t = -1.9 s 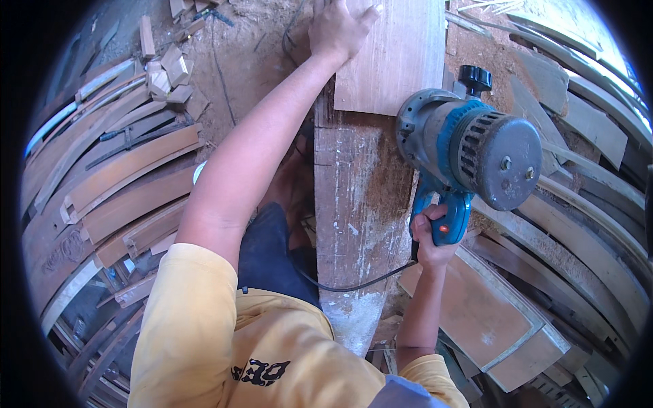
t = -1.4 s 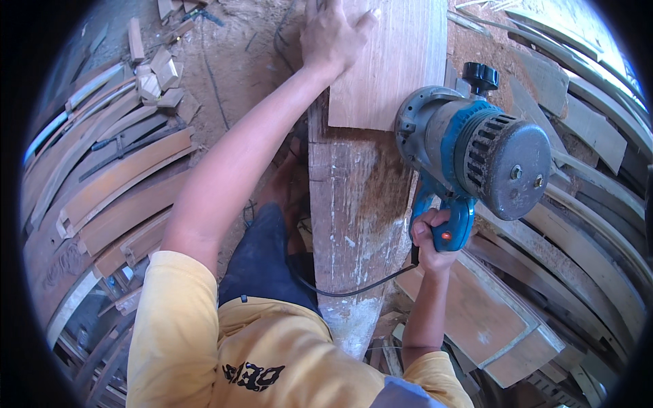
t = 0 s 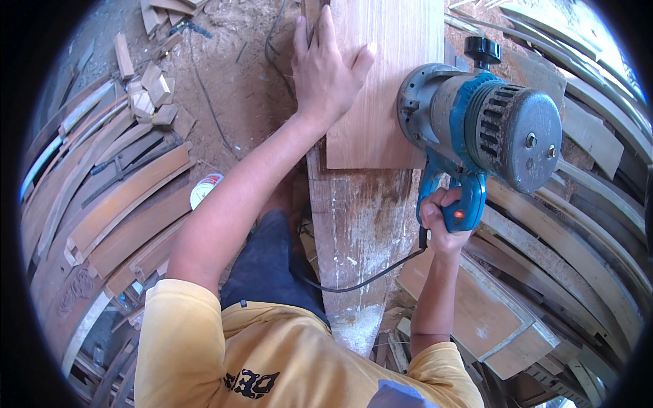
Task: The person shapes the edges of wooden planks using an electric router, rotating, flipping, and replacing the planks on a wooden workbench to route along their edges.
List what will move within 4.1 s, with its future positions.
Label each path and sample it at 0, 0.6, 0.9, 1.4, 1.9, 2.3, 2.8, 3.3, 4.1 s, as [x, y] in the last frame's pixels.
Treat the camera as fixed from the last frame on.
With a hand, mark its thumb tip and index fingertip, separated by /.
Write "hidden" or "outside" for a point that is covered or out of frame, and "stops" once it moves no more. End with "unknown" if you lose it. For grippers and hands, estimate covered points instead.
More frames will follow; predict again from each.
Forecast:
teal and grey electric router: [480, 128] [486, 68] [484, 51] [482, 28] [480, 6] outside outside outside hidden
wide reddish wooden plank: [383, 76] [405, 4] outside outside outside outside outside outside outside
left hand: [373, 50]/[322, 8] [387, 21]/outside [384, 16]/outside [382, 14]/outside [378, 16]/outside [368, 21]/outside [370, 21]/outside [368, 19]/outside [376, 14]/outside
right hand: [427, 207]/[440, 202] [454, 147]/[469, 153] [456, 129]/[470, 134] [457, 106]/[472, 104] [451, 74]/[465, 73] [447, 53]/[459, 51] [447, 26]/[458, 21] outside outside

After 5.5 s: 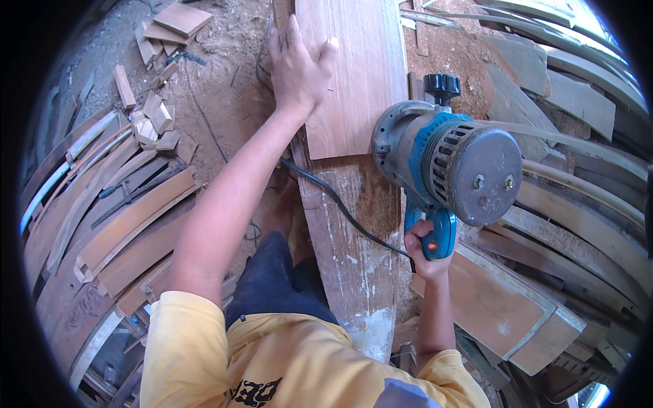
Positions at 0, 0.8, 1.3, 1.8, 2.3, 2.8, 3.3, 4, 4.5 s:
teal and grey electric router: [447, 163] outside outside outside [519, 132] [411, 386] [370, 375] [356, 313] [350, 312]
wide reddish wooden plank: [354, 66] [349, 52] [346, 45] [340, 41] [347, 23] outside [280, 10] [280, 20] [281, 27]
left hand: [333, 44]/[288, 18] [325, 35]/[284, 8] [325, 26]/outside [346, 17]/outside [352, 8]/outside [379, 82]/[371, 75] [213, 114]/[177, 37] [206, 124]/[194, 40] [210, 145]/[198, 57]
right hand: [409, 234]/[416, 238] [398, 54]/[408, 44] outside outside [471, 230]/[490, 202] outside/[369, 402] [319, 404]/[339, 392] [325, 368]/[342, 350] [314, 357]/[343, 338]

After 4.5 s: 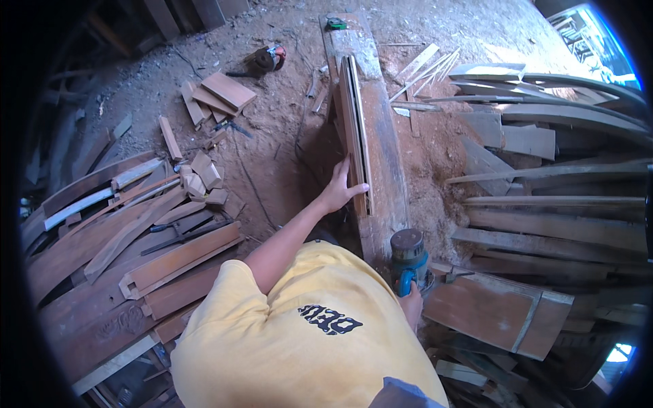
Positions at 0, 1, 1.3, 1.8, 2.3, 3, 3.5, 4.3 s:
teal and grey electric router: [409, 260] [398, 268] [388, 282] [382, 294] [372, 269] [358, 215] [356, 214] [353, 212]
wide reddish wooden plank: [354, 131] [358, 111] [314, 107] [237, 211] [217, 202] [314, 79] stops
wide reddish wooden plank: [229, 91] [229, 91] [229, 91] [229, 91] [229, 91] [229, 91] [242, 102] [233, 99]
left hand: [367, 187]/[347, 150] [372, 218]/[350, 183] [323, 221]/[305, 197] [221, 281]/[224, 269] [208, 221]/[208, 221] [273, 108]/[276, 116] [242, 101]/[242, 108] [208, 91]/[213, 94]
right hand: [394, 291]/[406, 279] [380, 294]/[390, 285] [372, 303]/[381, 294] [364, 316]/[379, 305] [351, 300]/[368, 285] [334, 241]/[348, 229] unknown

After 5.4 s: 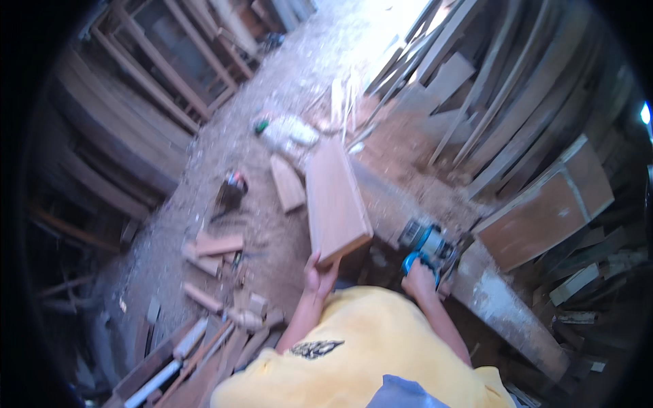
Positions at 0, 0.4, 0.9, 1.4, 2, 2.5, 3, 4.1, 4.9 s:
teal and grey electric router: [426, 246] [421, 252] [419, 247] [418, 246] [441, 254] [490, 240] [445, 188] [440, 207] [426, 198]
wide reddish wooden plank: [337, 201] [326, 194] [313, 196] [312, 194] [351, 204] [360, 189] [361, 196] [379, 210] [382, 209]
left hand: [315, 252]/[326, 244] [295, 238]/[308, 230] [291, 230]/[308, 226] [287, 224]/[305, 219] [352, 241]/[338, 231] [403, 231]/[379, 214] [391, 211]/[372, 196] [375, 198]/[351, 200] [369, 201]/[350, 201]
right hand: [407, 277]/[417, 266] [401, 282]/[411, 272] [400, 279]/[409, 268] [403, 278]/[411, 267] [451, 287]/[451, 274] [501, 278]/[500, 265] [462, 222]/[462, 215] [452, 242]/[454, 238] [442, 232]/[442, 225]

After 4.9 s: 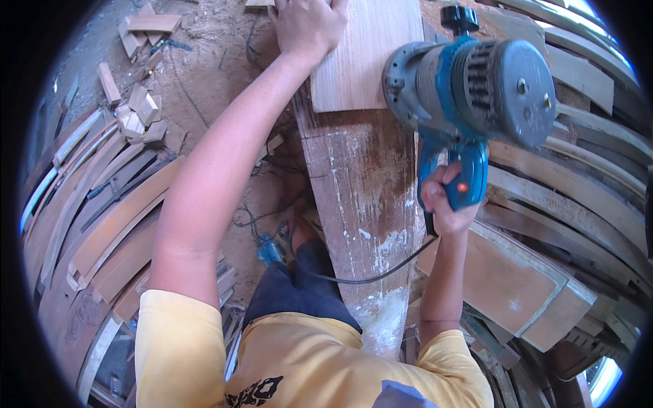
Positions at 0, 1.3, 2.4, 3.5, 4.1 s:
teal and grey electric router: [467, 94] [450, 43] [446, 37] outside outside
wide reddish wooden plank: [365, 49] [355, 63] [369, 58] [363, 43] [344, 13]
right hand: [428, 184]/[443, 176] [435, 128]/[448, 113] [430, 59]/[441, 45] outside outside

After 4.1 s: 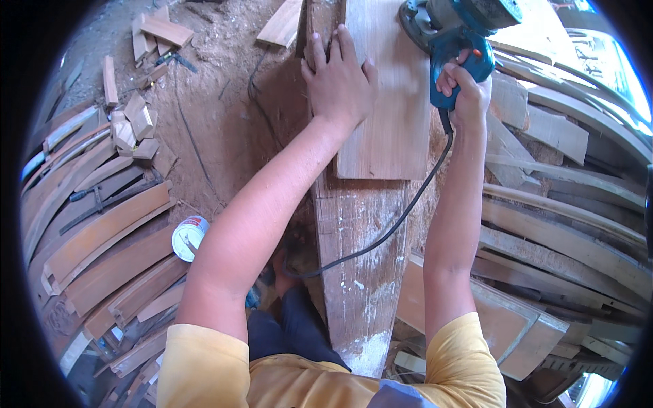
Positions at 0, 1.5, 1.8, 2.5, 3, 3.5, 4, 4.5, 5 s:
teal and grey electric router: [459, 26] [455, 25] [453, 20] [500, 105] [480, 207] [478, 203] [472, 205] [478, 159] [473, 53]
wide reddish wooden plank: [386, 87] hidden [392, 85] [406, 97] [402, 112] [396, 115] [397, 118] [394, 106] [392, 85]
right hand: [449, 67]/[459, 60] [449, 20]/[455, 25] [450, 9]/[454, 12] [478, 159]/[483, 141] [439, 272]/[447, 260] [438, 272]/[446, 260] [429, 271]/[442, 265] [439, 238]/[452, 230] [454, 118]/[463, 105]

